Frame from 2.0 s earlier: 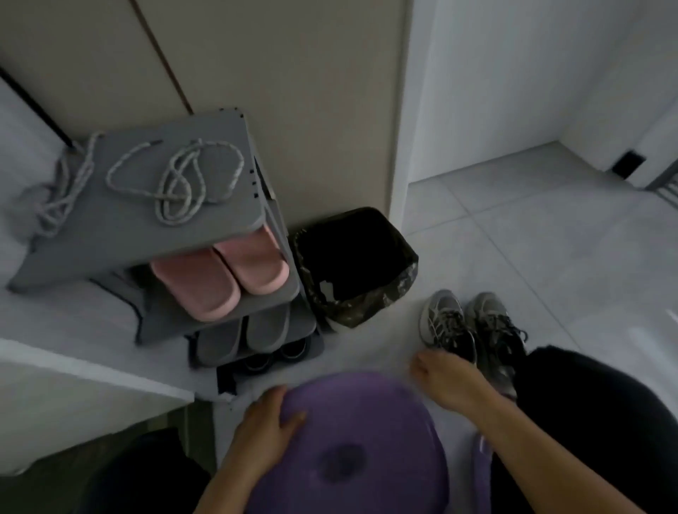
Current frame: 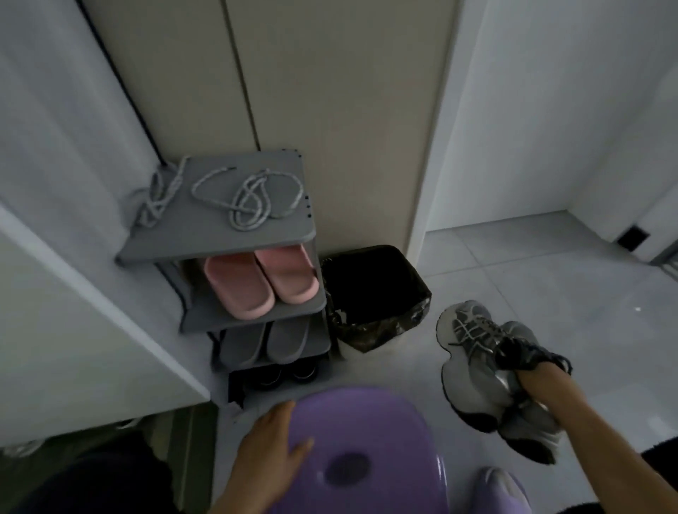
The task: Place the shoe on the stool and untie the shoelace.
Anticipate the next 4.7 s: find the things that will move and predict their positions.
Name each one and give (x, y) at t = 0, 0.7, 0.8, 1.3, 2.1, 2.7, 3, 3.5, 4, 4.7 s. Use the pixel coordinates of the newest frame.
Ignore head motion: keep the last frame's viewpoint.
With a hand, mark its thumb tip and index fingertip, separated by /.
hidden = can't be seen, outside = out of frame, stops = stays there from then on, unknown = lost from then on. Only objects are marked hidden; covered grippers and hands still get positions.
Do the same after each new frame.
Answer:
pair of grey sneakers: (500, 379) (333, 458) (331, 460) (344, 478) (359, 481) (361, 483) (364, 484) (373, 484) (367, 485) (364, 483)
dark speckled shoelace: (367, 419) (367, 419) (367, 419) (367, 419) (374, 430) (375, 426) (379, 419) (383, 411) stops
left hand: (320, 421)/(288, 381) (289, 409)/(266, 401) (279, 411)/(267, 403) (302, 416)/(303, 411) (363, 419)/(354, 416) (359, 416)/(354, 425) (358, 418)/(356, 418) (362, 427)/(363, 423) (353, 421)/(357, 423) (341, 419)/(347, 421)
right hand: (503, 368)/(512, 376) (327, 493)/(351, 463) (324, 487)/(352, 460) (395, 394)/(403, 402) (380, 425)/(394, 436) (381, 421)/(394, 432) (379, 416)/(387, 424) (376, 421)/(391, 430) (386, 409)/(396, 424) (391, 399)/(399, 420)

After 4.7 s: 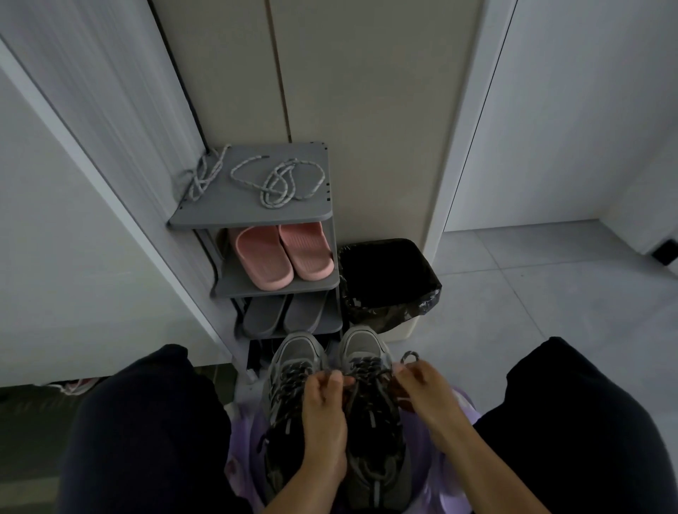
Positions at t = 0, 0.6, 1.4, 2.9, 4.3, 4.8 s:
dark speckled shoelace: (379, 371) (386, 361) (381, 351) (377, 359) (387, 358) (383, 361)
left hand: (342, 374)/(347, 377) (342, 373)/(356, 373) (371, 337)/(371, 339) (354, 363)/(357, 380) (354, 364)/(359, 373) (359, 361)/(355, 362)
right hand: (387, 363)/(393, 381) (377, 364)/(380, 381) (381, 376)/(381, 382) (377, 367)/(384, 379) (396, 348)/(398, 359) (370, 372)/(381, 370)

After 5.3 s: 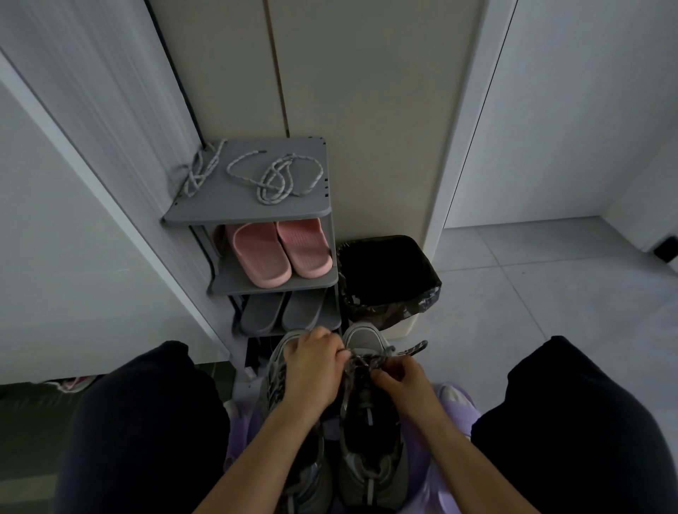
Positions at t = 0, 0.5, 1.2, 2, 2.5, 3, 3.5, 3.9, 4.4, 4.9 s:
dark speckled shoelace: (373, 359) (366, 357) (362, 349) (362, 366) (367, 368) (367, 367) (380, 361) (390, 358) (386, 356) (392, 359)
left hand: (349, 340)/(343, 341) (343, 336)/(332, 346) (329, 339)/(333, 356) (335, 345)/(334, 330) (357, 359)/(352, 364) stops
right hand: (370, 372)/(378, 370) (369, 369)/(378, 368) (370, 368)/(378, 368) (379, 367)/(381, 369) (376, 363)/(377, 371) (374, 367)/(379, 376) (393, 347)/(395, 358) (407, 340)/(408, 352) (380, 360)/(383, 370) (401, 345)/(403, 356)

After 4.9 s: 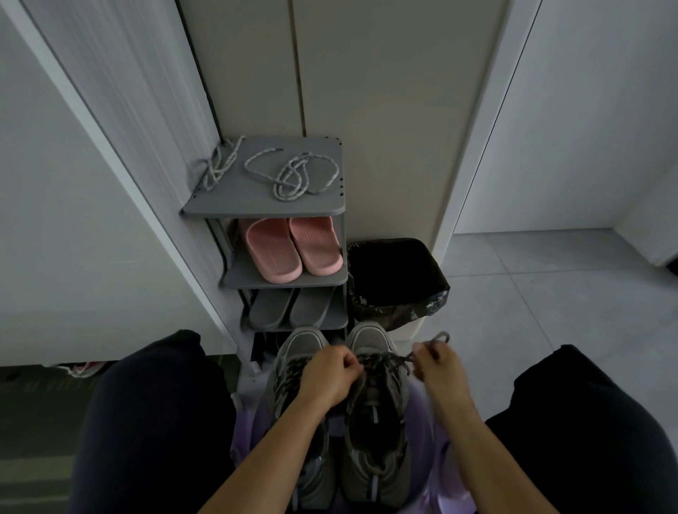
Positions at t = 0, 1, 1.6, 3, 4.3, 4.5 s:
dark speckled shoelace: (399, 359) (373, 361) (373, 361) (369, 349) (366, 353) (378, 359)
left hand: (361, 358)/(356, 363) (363, 347)/(356, 353) (367, 348)/(360, 351) (359, 353)/(348, 360) (330, 334)/(331, 310) (365, 343)/(371, 339)
right hand: (409, 345)/(410, 356) (376, 370)/(384, 374) (378, 368)/(384, 371) (376, 367)/(383, 373) (382, 354)/(385, 364) (387, 358)/(390, 365)

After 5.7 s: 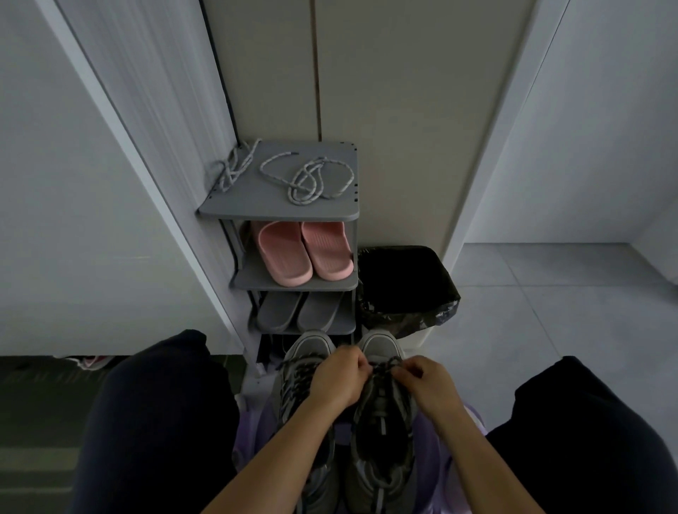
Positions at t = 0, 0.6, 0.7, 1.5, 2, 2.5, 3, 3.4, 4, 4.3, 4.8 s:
dark speckled shoelace: (381, 368) (398, 364) (394, 364) (397, 363) (416, 362) (423, 374) (403, 357) (384, 359) (379, 353) (376, 337) (374, 311)
left hand: (370, 357)/(364, 365) (365, 351)/(360, 358) (366, 354)/(360, 361) (365, 355)/(361, 359) (364, 355)/(360, 359) (364, 354)/(357, 357) (373, 347)/(369, 355) (370, 334)/(362, 336) (366, 355)/(354, 361) (361, 316)/(347, 329) (355, 326)/(342, 343)
right hand: (391, 365)/(395, 371) (419, 346)/(419, 361) (402, 356)/(405, 372) (402, 360)/(402, 373) (442, 340)/(436, 346) (440, 334)/(436, 341) (379, 371)/(391, 377) stops

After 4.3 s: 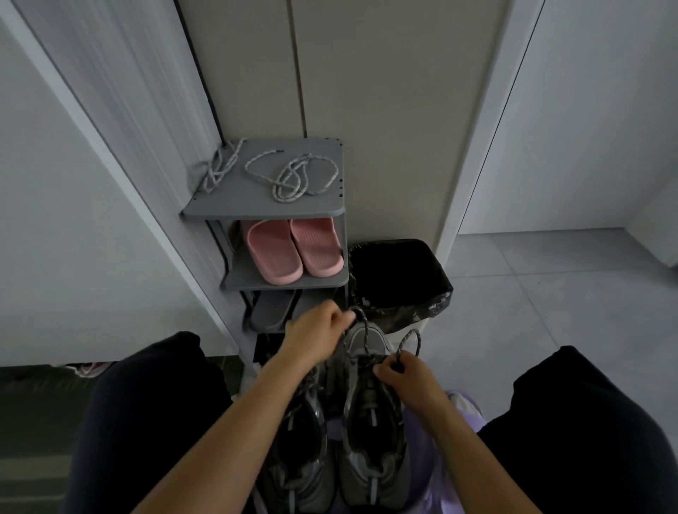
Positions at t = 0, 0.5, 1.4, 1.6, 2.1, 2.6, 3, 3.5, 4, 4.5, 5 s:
dark speckled shoelace: (366, 332) (363, 306) (368, 358) (378, 354) (377, 358) (373, 355) (371, 345) (381, 347) (402, 343) (381, 341) (375, 323)
left hand: (350, 311)/(337, 324) (344, 321)/(332, 339) (294, 339)/(293, 322) (345, 333)/(368, 308) (369, 356)/(354, 353) (369, 371)/(356, 348) (361, 371)/(353, 350) (364, 370)/(354, 348) (367, 369)/(355, 342) (361, 342)/(356, 343) (359, 335)/(354, 337)
right hand: (373, 365)/(381, 370) (371, 366)/(379, 370) (395, 370)/(389, 361) (387, 363)/(392, 376) (385, 357)/(385, 356) (384, 342)/(388, 346) (383, 329)/(388, 331) (390, 333)/(393, 343) (420, 312)/(417, 317) (386, 332)/(388, 339) (378, 352)/(384, 360)

